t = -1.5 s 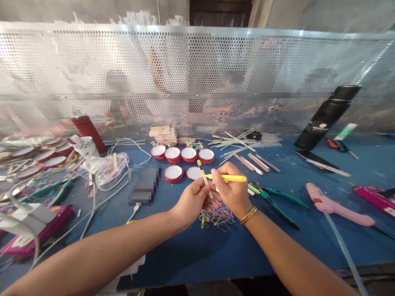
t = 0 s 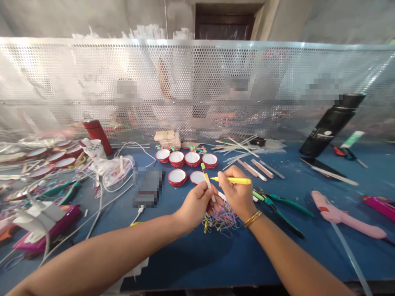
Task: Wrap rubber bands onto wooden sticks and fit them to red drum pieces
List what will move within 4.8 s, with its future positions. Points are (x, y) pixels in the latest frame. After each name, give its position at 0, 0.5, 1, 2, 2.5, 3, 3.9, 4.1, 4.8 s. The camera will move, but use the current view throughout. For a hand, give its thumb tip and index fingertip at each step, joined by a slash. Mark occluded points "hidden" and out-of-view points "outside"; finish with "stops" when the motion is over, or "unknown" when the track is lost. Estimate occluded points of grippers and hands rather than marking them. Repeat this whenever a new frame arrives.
wooden stick with green and yellow stripes: (206, 177) (206, 177) (205, 177) (198, 175) (196, 174) (194, 172) (204, 176) (207, 178) (205, 174)
yellow marker: (232, 180) (234, 180) (235, 174) (233, 190) (240, 181) (195, 125) hidden hidden hidden
left hand: (220, 186)/(217, 193) (221, 186)/(218, 194) (219, 185)/(216, 192) (207, 175)/(205, 180) (207, 175)/(205, 181) (208, 173)/(206, 182) (217, 183)/(214, 188) (219, 186)/(216, 192) (216, 184)/(214, 186)
right hand: (220, 172)/(224, 184) (221, 171)/(224, 183) (221, 167)/(220, 171) (235, 193)/(228, 188) (233, 183)/(231, 179) (199, 131)/(198, 116) (266, 170)/(269, 165) (263, 169)/(267, 170) (250, 170)/(253, 165)

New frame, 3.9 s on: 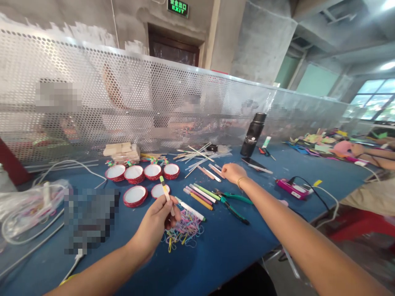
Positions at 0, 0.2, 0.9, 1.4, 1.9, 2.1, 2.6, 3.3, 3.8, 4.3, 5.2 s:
wooden stick with green and yellow stripes: (166, 192) (169, 194) (166, 191) (161, 187) (171, 190) (173, 192) (179, 201) (187, 210) (201, 231) (171, 196) (165, 191)
pale pink marker: (207, 173) (207, 173) (207, 172) (209, 167) (194, 227) (202, 228) (220, 252) (209, 281) (221, 286) (234, 254) (201, 207)
left hand: (179, 198)/(178, 204) (181, 201)/(180, 208) (178, 199)/(177, 201) (173, 196)/(170, 202) (184, 200)/(182, 201) (183, 200)/(176, 210) (187, 205)/(178, 224) (196, 217)/(187, 238) (203, 230)/(185, 253) (178, 206)/(174, 220) (174, 195)/(175, 201)
right hand: (222, 175)/(223, 171) (220, 174)/(223, 175) (210, 177)/(212, 173) (216, 169)/(218, 173) (210, 214)/(213, 219) (212, 214)/(213, 216) (201, 219)/(192, 227) (216, 232)/(203, 246) (222, 232)/(213, 256) (194, 223)/(196, 213) (202, 198)/(202, 196)

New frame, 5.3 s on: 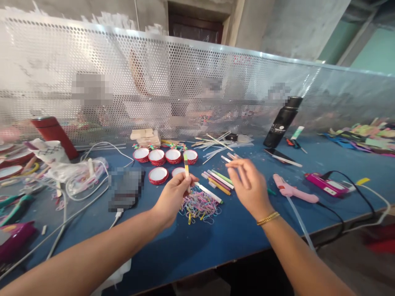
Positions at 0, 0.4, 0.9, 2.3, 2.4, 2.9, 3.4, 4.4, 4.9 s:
pale pink marker: (241, 173) (223, 172) (212, 188) (216, 192) (218, 190) (215, 193) stops
left hand: (192, 174)/(196, 180) (192, 171)/(192, 180) (201, 177)/(198, 187) (206, 183)/(202, 196) (206, 182)/(202, 196) (207, 183)/(202, 197) (206, 182)/(201, 197) stops
right hand: (229, 170)/(228, 167) (216, 166)/(210, 160) (203, 179)/(205, 182) (203, 183)/(205, 188) stops

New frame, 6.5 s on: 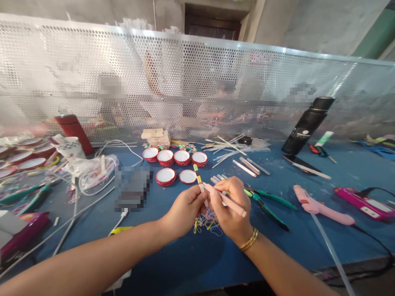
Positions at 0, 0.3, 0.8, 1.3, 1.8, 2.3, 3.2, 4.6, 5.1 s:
left hand: (214, 189)/(209, 203) (214, 188)/(208, 203) (215, 190)/(208, 202) (214, 190)/(208, 203) (214, 190)/(208, 202) (214, 189)/(208, 201) (217, 191)/(210, 200) stops

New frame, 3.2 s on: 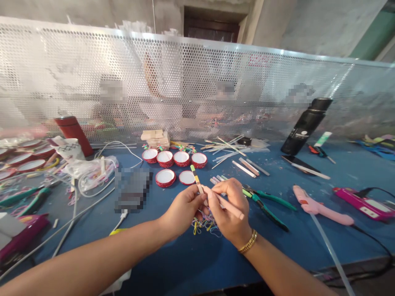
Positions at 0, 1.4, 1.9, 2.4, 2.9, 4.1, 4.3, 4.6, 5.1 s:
left hand: (217, 192)/(210, 201) (220, 195)/(213, 205) (218, 194)/(212, 204) (218, 194)/(212, 205) (217, 195)/(211, 206) (219, 197)/(212, 207) (218, 195)/(214, 206) (220, 197)/(213, 207) (210, 188)/(208, 197)
right hand: (213, 191)/(215, 197) (211, 191)/(211, 197) (212, 190)/(214, 196) (211, 190)/(211, 197) (210, 191)/(211, 198) (209, 189)/(210, 197) (210, 188)/(212, 195) (209, 189)/(210, 197) (214, 184)/(212, 184)

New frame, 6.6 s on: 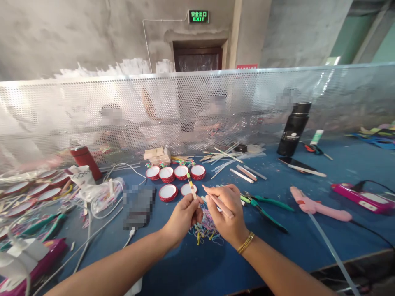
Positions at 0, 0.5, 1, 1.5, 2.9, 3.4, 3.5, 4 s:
left hand: (205, 196)/(203, 203) (204, 196)/(201, 199) (206, 197)/(203, 206) (209, 198)/(207, 207) stops
right hand: (210, 196)/(205, 192) (209, 197)/(206, 196) (211, 197)/(209, 195) (211, 198)/(208, 200) stops

